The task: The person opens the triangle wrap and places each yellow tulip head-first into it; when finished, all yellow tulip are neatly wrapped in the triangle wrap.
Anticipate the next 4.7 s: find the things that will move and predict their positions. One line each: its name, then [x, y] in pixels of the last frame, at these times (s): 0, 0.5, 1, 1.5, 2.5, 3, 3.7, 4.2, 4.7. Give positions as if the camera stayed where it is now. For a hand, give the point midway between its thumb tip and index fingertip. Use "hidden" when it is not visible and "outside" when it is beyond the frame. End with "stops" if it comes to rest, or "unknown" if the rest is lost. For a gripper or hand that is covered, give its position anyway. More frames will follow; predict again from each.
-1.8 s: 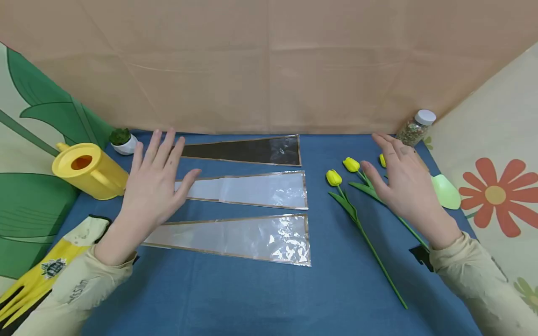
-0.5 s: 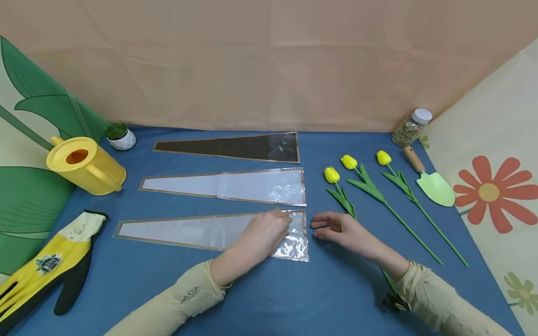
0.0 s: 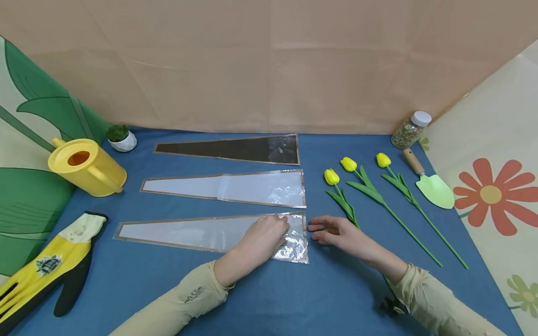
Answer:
left hand: [282, 239] [285, 239] [287, 235] [286, 234] [287, 233] [286, 229] stops
right hand: [308, 227] [303, 225] [304, 220] [302, 223] [294, 225] [300, 223] [306, 224] [355, 214] [352, 229]

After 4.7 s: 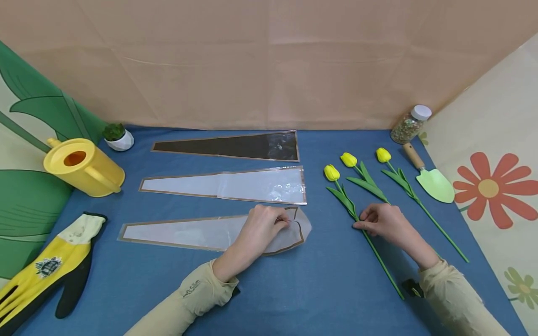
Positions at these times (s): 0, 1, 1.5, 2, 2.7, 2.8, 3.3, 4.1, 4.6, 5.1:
yellow tulip: [358, 221] [360, 217] [378, 197] [389, 191] [366, 204] [365, 205] [361, 212] [337, 215] [327, 218] [317, 219]
right hand: [353, 226] [354, 224] [370, 199] [383, 192] [355, 206] [354, 207] [351, 214] [329, 218] [319, 219] [308, 222]

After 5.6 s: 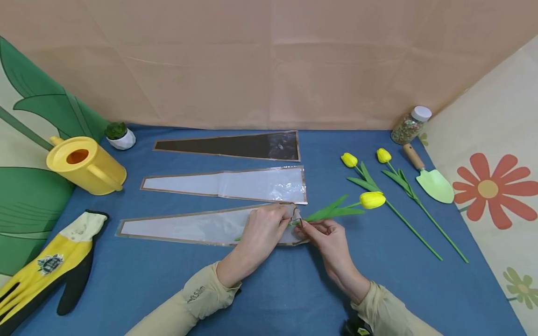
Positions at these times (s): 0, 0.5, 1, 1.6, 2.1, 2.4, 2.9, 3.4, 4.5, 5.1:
yellow tulip: [307, 220] [301, 218] [299, 220] [297, 219] [304, 223] [305, 229] [305, 229] [305, 228] [303, 226] [290, 225]
right hand: [298, 223] [293, 223] [291, 224] [295, 225] [312, 226] [328, 222] [351, 221] [347, 221] [340, 214] [325, 218]

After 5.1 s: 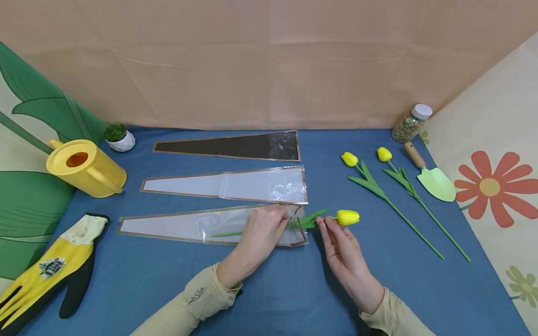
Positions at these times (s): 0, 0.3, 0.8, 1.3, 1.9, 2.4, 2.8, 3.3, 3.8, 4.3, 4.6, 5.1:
yellow tulip: [290, 226] [287, 227] [286, 228] [286, 231] [285, 230] [285, 232] [286, 231] [247, 235] [245, 234] [241, 233] stops
right hand: [325, 219] [317, 220] [302, 222] [294, 224] [300, 225] [317, 224] [326, 222] [322, 224] [308, 227] [302, 229] [300, 230] [299, 232]

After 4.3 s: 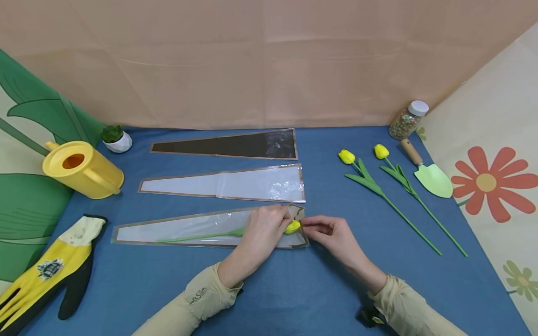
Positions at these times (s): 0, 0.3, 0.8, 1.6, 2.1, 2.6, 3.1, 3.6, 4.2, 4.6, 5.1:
translucent gray triangular flower wrap: [216, 228] [216, 228] [219, 229] [237, 230] stops
white triangular flower wrap: [230, 184] [230, 184] [230, 184] [230, 184] [230, 184] [230, 184] [226, 183] [226, 184] [225, 179] [225, 178] [222, 194]
left hand: [287, 221] [286, 222] [289, 224] [297, 236] [287, 182] [285, 179] [283, 179] [285, 178] [286, 180] [284, 179] [281, 177]
right hand: [300, 227] [298, 228] [297, 231] [316, 202] [306, 181] [302, 177] [297, 172] [295, 165] [289, 167] [292, 167] [299, 167]

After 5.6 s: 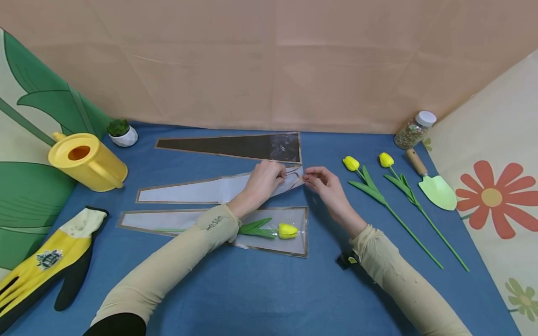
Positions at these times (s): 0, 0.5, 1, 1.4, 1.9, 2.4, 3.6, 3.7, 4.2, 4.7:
yellow tulip: [387, 204] [387, 204] [387, 204] [388, 205] [387, 204] [390, 195] [383, 163] [379, 163] [375, 158] [351, 166]
right hand: [304, 174] [332, 177] [385, 203] [386, 210] [384, 207] [386, 200] [376, 163] [373, 163] [366, 159] [343, 167]

